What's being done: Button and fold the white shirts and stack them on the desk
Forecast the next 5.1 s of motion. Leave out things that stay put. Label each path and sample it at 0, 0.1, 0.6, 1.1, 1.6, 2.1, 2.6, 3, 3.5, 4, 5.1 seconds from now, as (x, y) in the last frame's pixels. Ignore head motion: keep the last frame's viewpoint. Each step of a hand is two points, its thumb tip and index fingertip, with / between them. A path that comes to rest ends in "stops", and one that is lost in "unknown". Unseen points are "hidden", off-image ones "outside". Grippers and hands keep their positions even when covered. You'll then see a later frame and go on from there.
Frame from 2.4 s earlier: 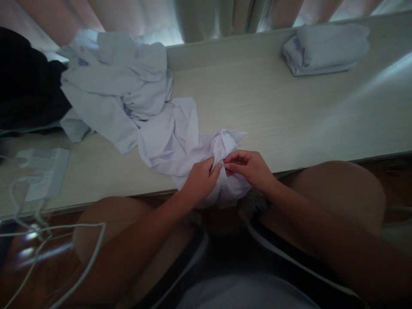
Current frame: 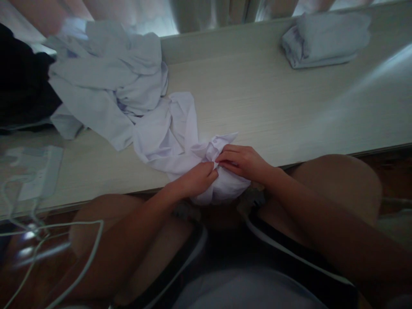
white button-up shirt: (193, 155) (193, 155) (195, 155) (194, 156) (195, 155) (195, 155) (196, 150) (197, 147) (197, 145) (198, 147) (207, 141)
left hand: (217, 170)/(220, 174) (217, 170)/(221, 175) (217, 173)/(218, 180) (218, 168)/(219, 177) (218, 168)/(216, 179) (223, 168)/(216, 177) (217, 159)/(219, 166) (214, 155)/(217, 161) (212, 150)/(217, 156) (215, 174)/(214, 176) (207, 127)/(199, 114)
right hand: (222, 165)/(217, 164) (222, 165)/(217, 165) (223, 166)/(223, 166) (222, 166)/(222, 161) (223, 168)/(221, 164) (222, 167)/(223, 161) (223, 167)/(226, 167) (226, 162)/(229, 164) (227, 157)/(231, 160) (230, 150)/(233, 154) (215, 118)/(215, 117)

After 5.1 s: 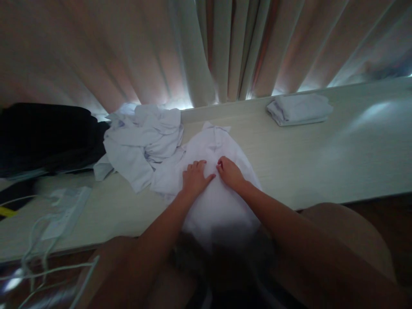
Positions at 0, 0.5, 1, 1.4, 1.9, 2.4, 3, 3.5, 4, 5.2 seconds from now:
white button-up shirt: (211, 185) (209, 183) (210, 184) (210, 185) (210, 185) (209, 183) (203, 181) stops
left hand: (211, 173)/(205, 163) (180, 177)/(180, 180) (211, 168)/(204, 169) (209, 171)/(206, 173) (201, 174)/(197, 177) (211, 185)/(210, 184) (213, 189)/(211, 189) (210, 188)/(208, 192) (212, 189)/(210, 193) (213, 190)/(215, 193)
right hand: (218, 166)/(218, 165) (224, 175)/(226, 175) (215, 167)/(221, 166) (214, 167)/(218, 166) (224, 167)/(223, 170) (217, 189)/(218, 192) (215, 189)/(217, 190) (219, 190)/(217, 188) stops

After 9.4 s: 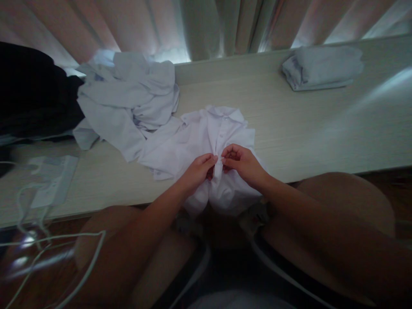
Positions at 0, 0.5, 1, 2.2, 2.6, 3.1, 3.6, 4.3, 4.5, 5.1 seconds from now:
left hand: (219, 157)/(219, 166) (218, 155)/(217, 163) (220, 157)/(216, 167) (226, 177)/(219, 177) (224, 172)/(219, 173) (223, 164)/(220, 167) (217, 153)/(209, 166) (212, 156)/(209, 157) (215, 155)/(213, 156) (217, 157)/(213, 157)
right hand: (221, 162)/(224, 157) (223, 160)/(228, 156) (225, 159)/(230, 154) (229, 152)/(238, 148) (235, 144)/(243, 141) (235, 139)/(243, 138) (217, 168)/(222, 168) (232, 152)/(235, 153) (230, 155)/(234, 150) (227, 156)/(233, 153)

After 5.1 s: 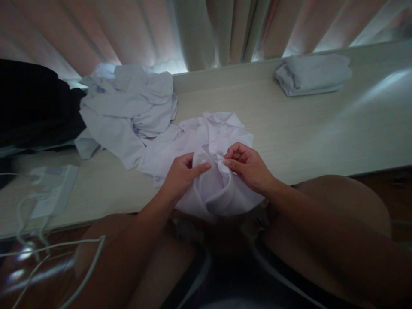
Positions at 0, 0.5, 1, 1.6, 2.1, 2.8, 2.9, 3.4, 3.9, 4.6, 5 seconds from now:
left hand: (214, 164)/(211, 164) (218, 169)/(215, 170) (218, 167)/(217, 167) (217, 167)/(214, 172) (218, 169)/(215, 174) (217, 167)/(217, 172) (218, 169)/(217, 173) (218, 171)/(217, 171) (217, 168)/(211, 178) (217, 167)/(217, 169) (216, 167)/(217, 167)
right hand: (224, 162)/(229, 159) (220, 167)/(219, 167) (218, 169)/(216, 166) (222, 167)/(219, 168) (222, 167)/(219, 167) (221, 170)/(217, 167) (221, 170)/(217, 167) (218, 174)/(217, 169) (219, 171)/(220, 169) stops

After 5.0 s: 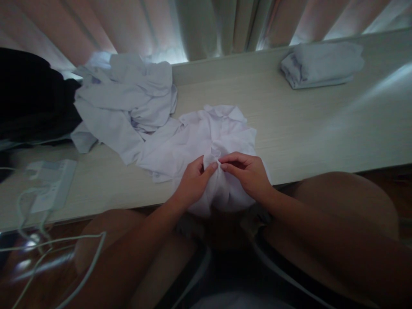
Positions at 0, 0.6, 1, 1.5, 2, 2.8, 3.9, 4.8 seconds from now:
left hand: (218, 162)/(219, 163) (222, 168)/(219, 171) (221, 169)/(219, 170) (220, 173)/(221, 170) (218, 172)/(219, 169) (218, 173)/(218, 171) (219, 165)/(219, 171) (219, 167)/(215, 174)
right hand: (223, 166)/(220, 161) (220, 171)/(217, 168) (220, 173)/(218, 171) (220, 175)/(217, 172) (221, 173)/(219, 169) (222, 175)/(218, 169) (223, 170)/(220, 168) (220, 170)/(220, 167)

